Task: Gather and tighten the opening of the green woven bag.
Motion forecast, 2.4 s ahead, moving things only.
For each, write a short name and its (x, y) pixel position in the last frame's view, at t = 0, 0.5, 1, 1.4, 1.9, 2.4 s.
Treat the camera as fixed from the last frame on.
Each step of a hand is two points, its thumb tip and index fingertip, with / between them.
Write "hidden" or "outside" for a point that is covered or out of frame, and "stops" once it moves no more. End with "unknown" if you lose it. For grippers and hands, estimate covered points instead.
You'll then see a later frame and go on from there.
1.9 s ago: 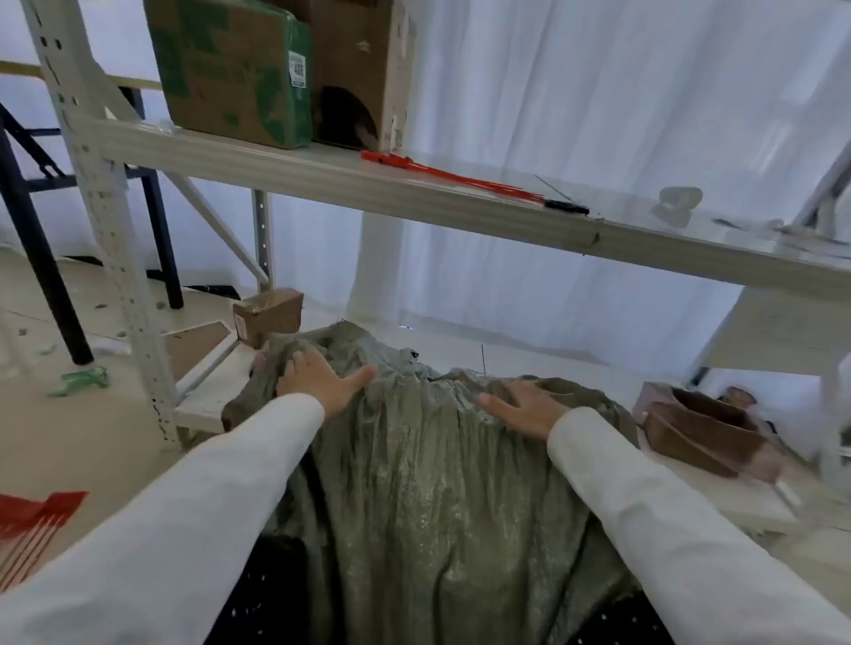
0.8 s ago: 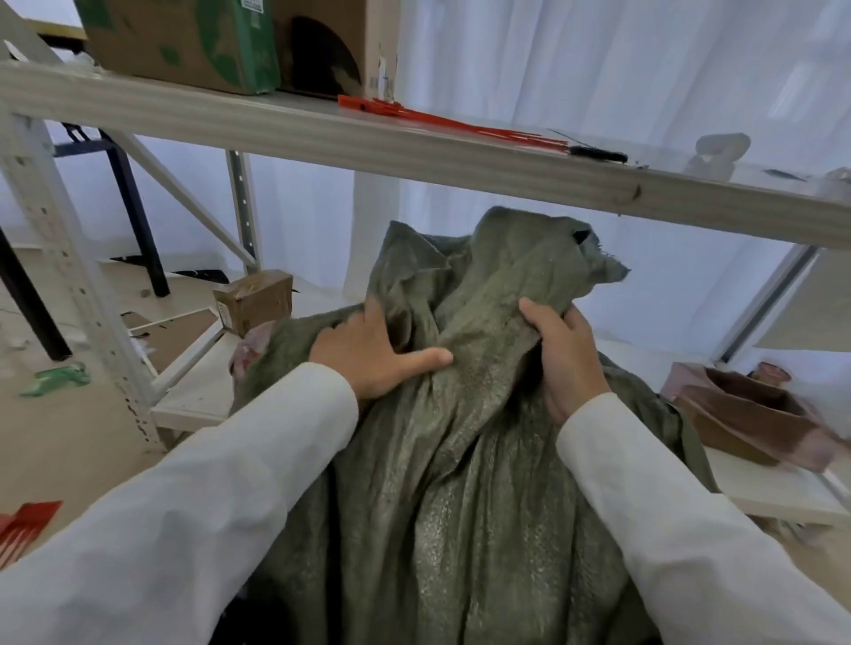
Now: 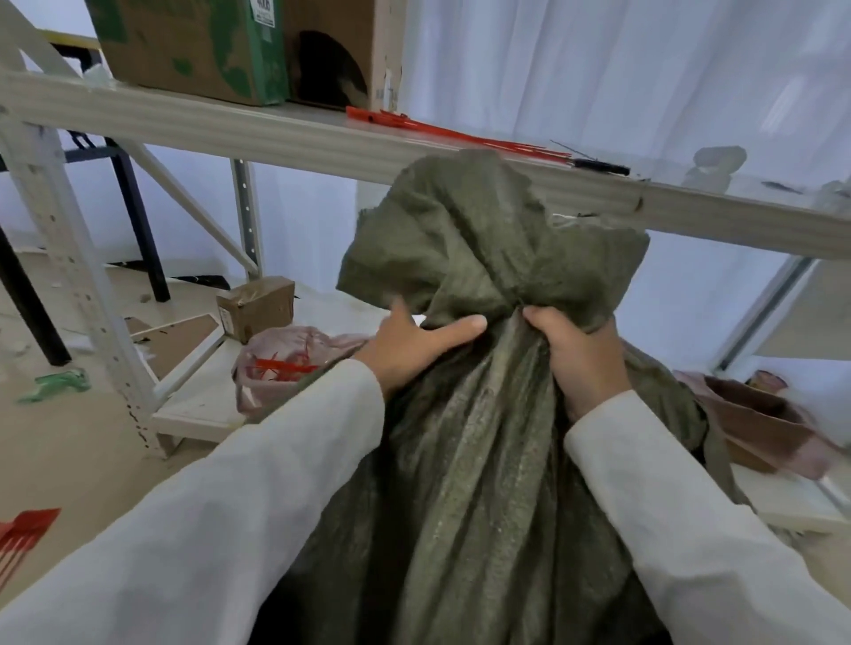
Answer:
green woven bag: (485, 439) (478, 441) (480, 463) (468, 450) (491, 445) (477, 441)
left hand: (498, 334)/(446, 307) (456, 272)/(438, 246) (511, 362)/(517, 342) (451, 292)/(429, 302) (502, 290)/(496, 298) (508, 342)/(495, 331)
right hand: (528, 298)/(547, 282) (509, 297)/(510, 293) (457, 303)/(431, 309) (554, 317)/(608, 295) (538, 305)/(541, 275) (525, 290)/(491, 290)

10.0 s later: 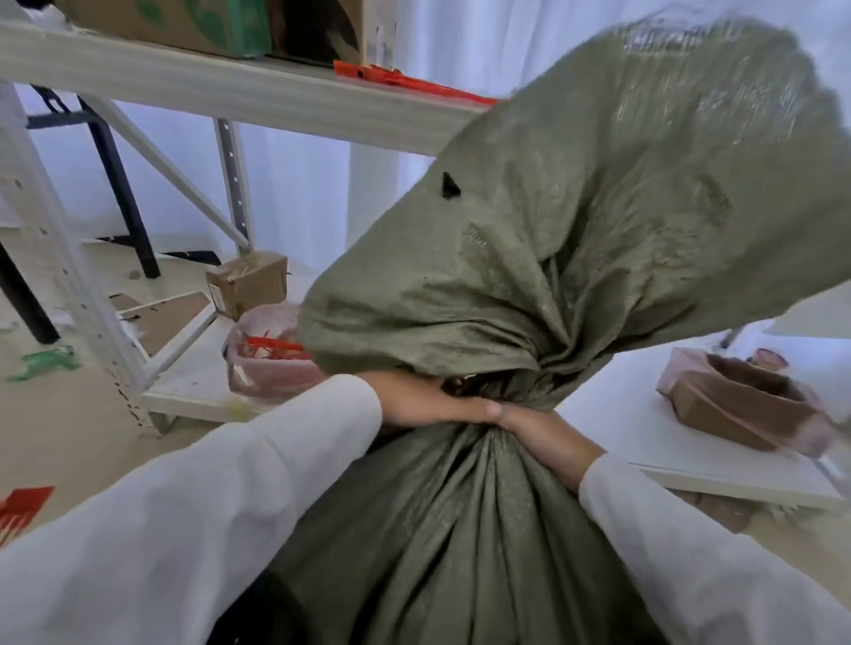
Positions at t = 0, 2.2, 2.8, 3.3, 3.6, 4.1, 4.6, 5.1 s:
green woven bag: (479, 459) (408, 461) (386, 473) (370, 465) (378, 473) (391, 488) (377, 472) (384, 493)
left hand: (511, 410)/(499, 367) (170, 205)/(97, 206) (321, 261)/(314, 279) (175, 299)/(138, 310) (305, 174)/(268, 134) (348, 331)/(340, 336) (208, 322)/(176, 316) (417, 444)/(440, 329)
right hand: (455, 411)/(453, 379) (425, 434)/(426, 430) (415, 448)/(433, 448) (412, 437)/(423, 433) (410, 435)/(425, 430) (409, 441)/(418, 435) (415, 416)/(415, 414) (412, 426)/(413, 411)

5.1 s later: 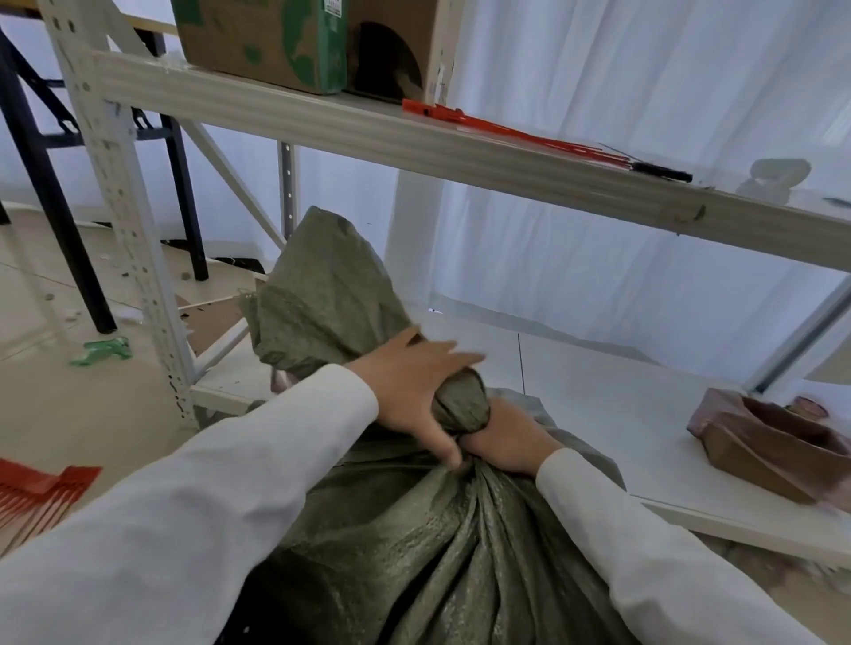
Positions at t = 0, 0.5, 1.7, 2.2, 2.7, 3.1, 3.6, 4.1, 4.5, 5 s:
green woven bag: (425, 499) (439, 500) (440, 492) (434, 502) (435, 489) (430, 496) (427, 491) (419, 483) (421, 497) (428, 500)
left hand: (463, 453)/(487, 348) (466, 404)/(442, 400) (440, 408)/(497, 348) (447, 396)/(463, 380) (414, 408)/(481, 360) (448, 372)/(479, 360) (431, 366)/(466, 298) (348, 279)/(337, 254) (440, 437)/(497, 355) (457, 423)/(446, 396)
right hand: (453, 437)/(454, 424) (442, 448)/(436, 424) (450, 421)/(443, 419) (431, 440)/(441, 419) (465, 414)/(454, 409) (453, 413)/(465, 358) (448, 408)/(456, 415) (440, 416)/(437, 407) (443, 419)/(435, 410) (427, 431)/(460, 381)

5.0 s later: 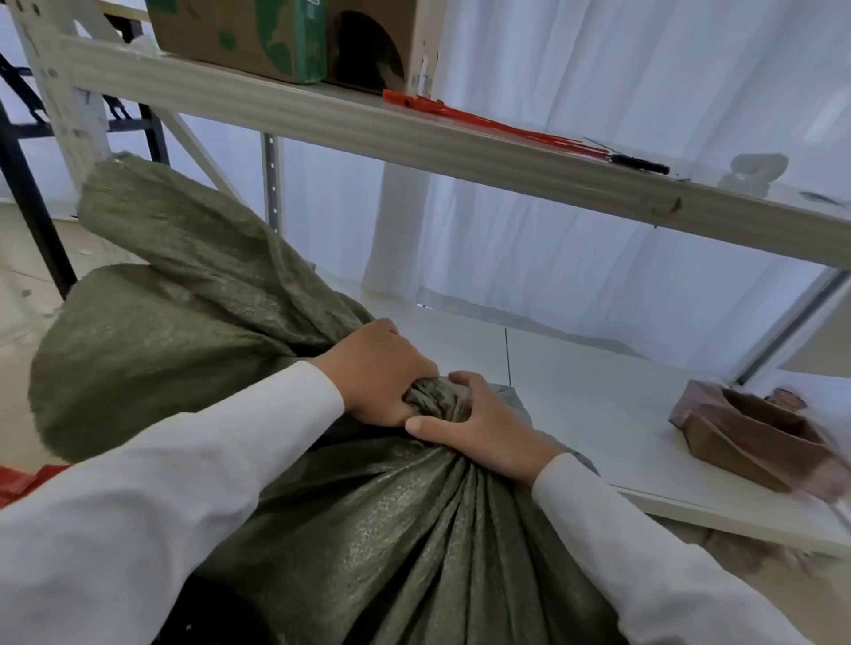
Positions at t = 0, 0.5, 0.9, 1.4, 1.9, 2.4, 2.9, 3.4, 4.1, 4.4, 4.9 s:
green woven bag: (406, 492) (396, 501) (388, 504) (401, 500) (405, 508) (410, 516) (430, 517) (448, 516) (440, 522) (466, 539) (468, 547)
left hand: (434, 414)/(425, 388) (420, 405)/(395, 399) (403, 430)/(388, 419) (418, 435)/(413, 421) (425, 431)/(405, 432) (443, 438)/(441, 443) (456, 427)/(471, 438) (459, 393)/(471, 403) (437, 395)/(448, 351) (471, 448)/(488, 417) (471, 483)/(494, 412)
right hand: (404, 422)/(440, 374) (424, 445)/(439, 402) (416, 436)/(423, 394) (407, 443)/(434, 406) (437, 420)/(430, 387) (426, 422)/(432, 407) (443, 438)/(433, 382) (449, 399)/(465, 396) (474, 457)/(470, 447) (489, 470)/(487, 456) (488, 450)/(486, 440)

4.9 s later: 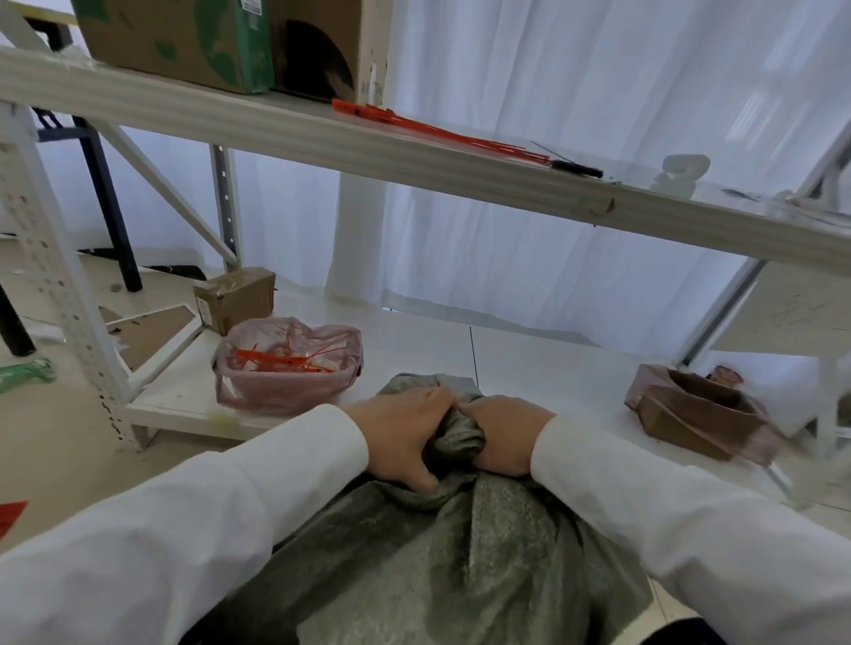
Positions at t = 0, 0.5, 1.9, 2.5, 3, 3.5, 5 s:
green woven bag: (439, 539) (457, 531) (445, 502) (438, 501) (440, 494) (454, 515) (433, 506)
left hand: (438, 478)/(457, 408) (450, 419)/(455, 393) (440, 411)/(476, 398) (438, 392)/(433, 384) (434, 408)/(474, 346) (432, 463)/(482, 377) (460, 418)/(444, 371)
right hand: (452, 445)/(451, 435) (488, 428)/(476, 442) (452, 351)/(449, 323) (439, 367)/(450, 383) (445, 416)/(445, 398) (481, 441)/(454, 432) (445, 392)/(447, 416)

